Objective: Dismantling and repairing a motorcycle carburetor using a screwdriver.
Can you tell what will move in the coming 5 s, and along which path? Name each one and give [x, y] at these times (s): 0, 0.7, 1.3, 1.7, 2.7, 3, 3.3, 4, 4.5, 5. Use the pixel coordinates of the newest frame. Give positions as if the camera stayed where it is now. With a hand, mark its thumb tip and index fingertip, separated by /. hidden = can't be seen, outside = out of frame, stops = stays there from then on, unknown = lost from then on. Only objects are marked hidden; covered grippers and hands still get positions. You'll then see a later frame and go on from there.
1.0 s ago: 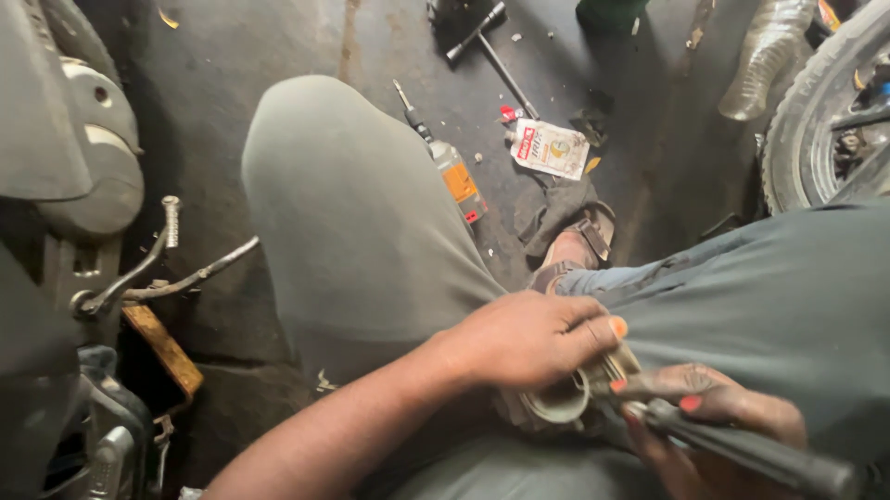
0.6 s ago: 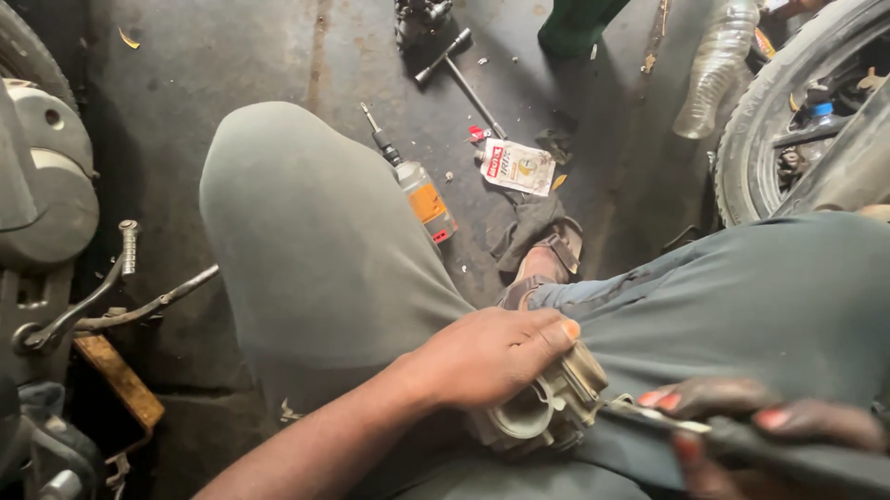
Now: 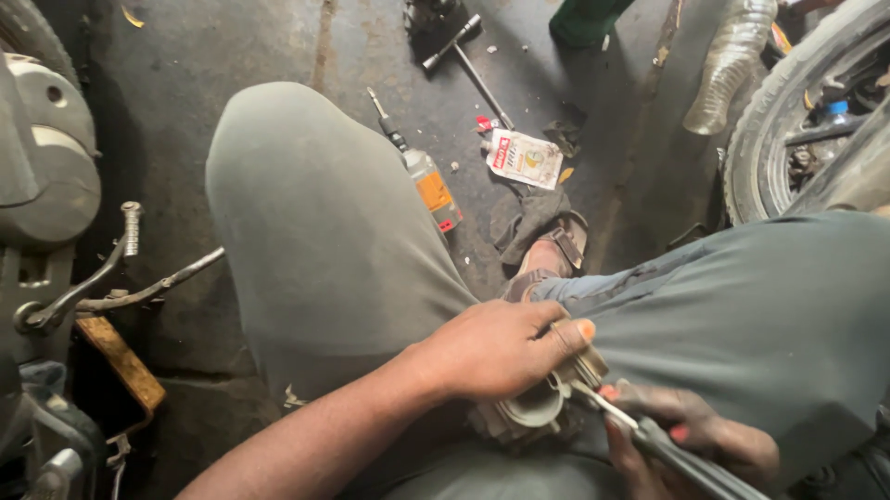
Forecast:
grey metal carburetor: [542, 392] [547, 389] [549, 385] [550, 385] [546, 381] [540, 379] [536, 376] [540, 371] stops
dark-handled screwdriver: [665, 446] [667, 454] [658, 448] [643, 436] [637, 441] [626, 439] [623, 432] [629, 414] [622, 418] [657, 440]
left hand: [589, 330]/[558, 344] [590, 325]/[559, 343] [581, 312]/[560, 337] [579, 310]/[560, 333] [576, 307]/[552, 329] [571, 306]/[551, 329] [566, 302]/[553, 325] [569, 298]/[563, 317] [566, 298]/[561, 317] [571, 300]/[552, 326]
right hand: [635, 450]/[682, 435] [627, 428]/[685, 431] [612, 416]/[676, 425] [605, 412]/[674, 424] [594, 409]/[652, 418] [587, 406]/[646, 415] [581, 405]/[641, 420] [587, 392]/[647, 409] [592, 399]/[642, 413] [612, 413]/[682, 422]

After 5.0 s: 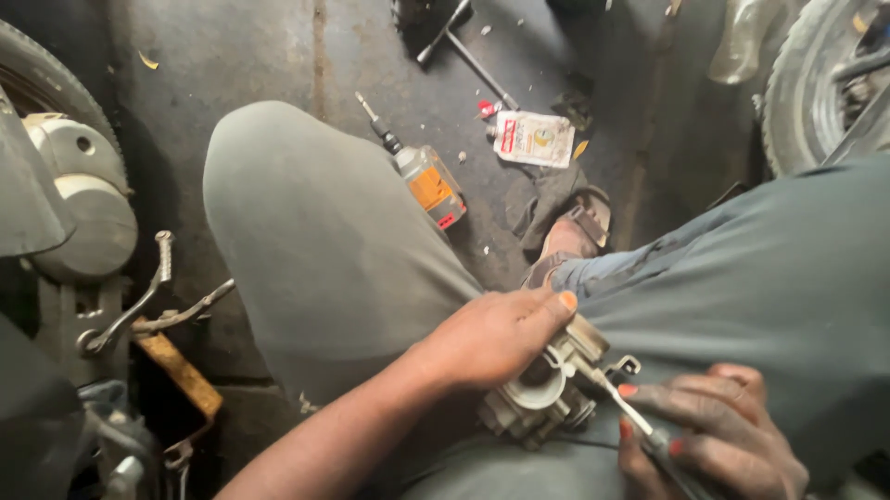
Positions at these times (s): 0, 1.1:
right hand: [615, 420]/[686, 431] [610, 414]/[660, 410]

